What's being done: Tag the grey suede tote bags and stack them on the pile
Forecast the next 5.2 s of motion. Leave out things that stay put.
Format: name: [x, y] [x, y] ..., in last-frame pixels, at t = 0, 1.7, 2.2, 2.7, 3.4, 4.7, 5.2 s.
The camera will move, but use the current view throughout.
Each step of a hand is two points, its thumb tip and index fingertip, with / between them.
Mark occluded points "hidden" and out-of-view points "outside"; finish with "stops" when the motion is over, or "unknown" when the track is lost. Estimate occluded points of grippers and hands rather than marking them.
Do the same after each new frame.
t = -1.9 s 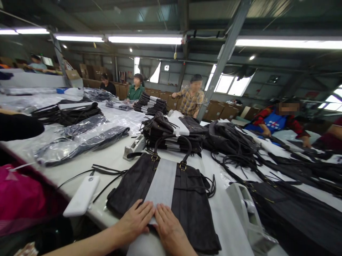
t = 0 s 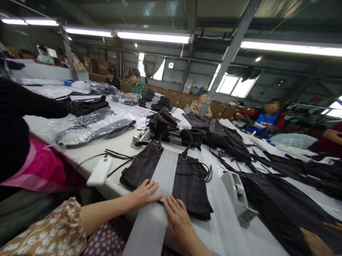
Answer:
white protective paper strip: [161, 188] [167, 175] [167, 177] [167, 177] [168, 175] [168, 171] [169, 168]
right hand: [173, 220]/[163, 204] [168, 189]/[165, 194] [168, 202]/[163, 203] [167, 212]/[162, 210] [170, 189]/[168, 193] [161, 182]/[161, 174] [161, 184]/[160, 174]

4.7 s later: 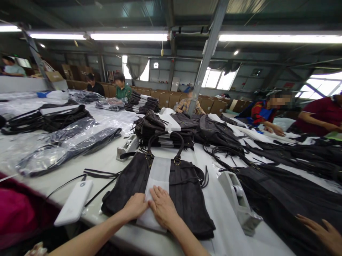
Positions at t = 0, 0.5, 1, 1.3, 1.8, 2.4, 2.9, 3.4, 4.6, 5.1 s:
left hand: [146, 201]/[144, 205] [153, 204]/[155, 191] [165, 233]/[160, 197] [165, 232]/[161, 197] [165, 232]/[162, 204] [165, 232]/[161, 203] [164, 232]/[161, 205] [164, 232]/[161, 204] [164, 230]/[162, 198] [165, 232]/[163, 200]
right hand: [150, 202]/[150, 190] [151, 202]/[149, 189] [156, 197]/[153, 186] [159, 188]/[157, 181] [257, 202]/[256, 210] [250, 211]/[252, 215] [261, 235]/[262, 240] [263, 250]/outside [149, 165]/[151, 161] [157, 184]/[158, 173]

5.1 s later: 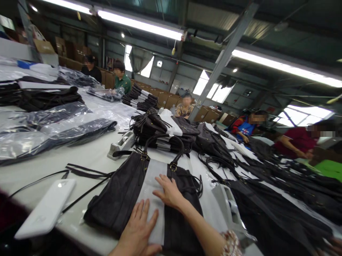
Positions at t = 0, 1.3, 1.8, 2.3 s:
left hand: [158, 247]/[158, 209] [157, 248]/[156, 216] unknown
right hand: [154, 191]/[155, 177] outside unknown

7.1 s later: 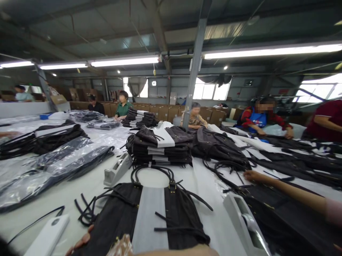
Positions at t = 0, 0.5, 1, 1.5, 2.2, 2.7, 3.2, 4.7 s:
dark grey suede tote bag: hidden hidden outside [144, 241] [143, 233] [147, 224] [153, 216] [150, 214]

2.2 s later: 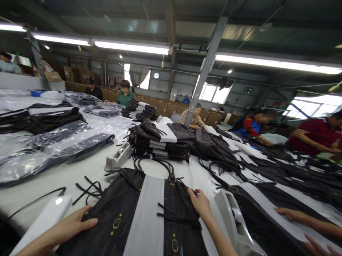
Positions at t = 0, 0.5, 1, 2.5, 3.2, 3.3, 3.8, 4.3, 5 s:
dark grey suede tote bag: [145, 217] [148, 210] [152, 204] [150, 203] [150, 208] [150, 209] [150, 207] [152, 201] [148, 210]
left hand: [99, 215]/[101, 211] [135, 158]/[135, 154] [133, 171]/[131, 171] [131, 169]/[129, 171] [130, 168]/[127, 172] [130, 168]/[127, 172] [130, 167]/[127, 171] [130, 166]/[128, 170] [140, 171]/[136, 169]
right hand: [190, 190]/[194, 192] [182, 186]/[184, 186] [187, 185]/[186, 192] [184, 184]/[183, 183] [184, 182]/[184, 183] [184, 181]/[184, 182] [185, 180]/[186, 180] stops

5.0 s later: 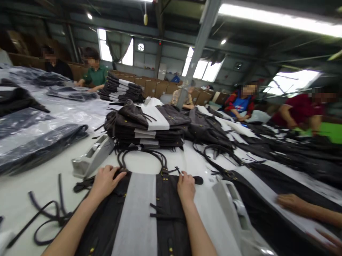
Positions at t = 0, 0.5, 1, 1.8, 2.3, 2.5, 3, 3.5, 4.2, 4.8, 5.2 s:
dark grey suede tote bag: [138, 215] [138, 200] [140, 199] [141, 195] [142, 196] [141, 196] [137, 195] stops
white hang tag with string: [208, 174] [208, 174] hidden hidden [212, 170] [207, 166] [154, 176] [160, 183] [159, 178] [155, 181] [154, 181]
left hand: [122, 171]/[119, 168] [130, 172]/[124, 168] [129, 167]/[127, 165] [129, 167]/[126, 165] [129, 167]/[127, 165] [126, 159]/[121, 154] [116, 151]/[139, 157] [134, 166]/[136, 165] [134, 164]/[133, 162] [132, 158]/[132, 156] [133, 158]/[128, 170]

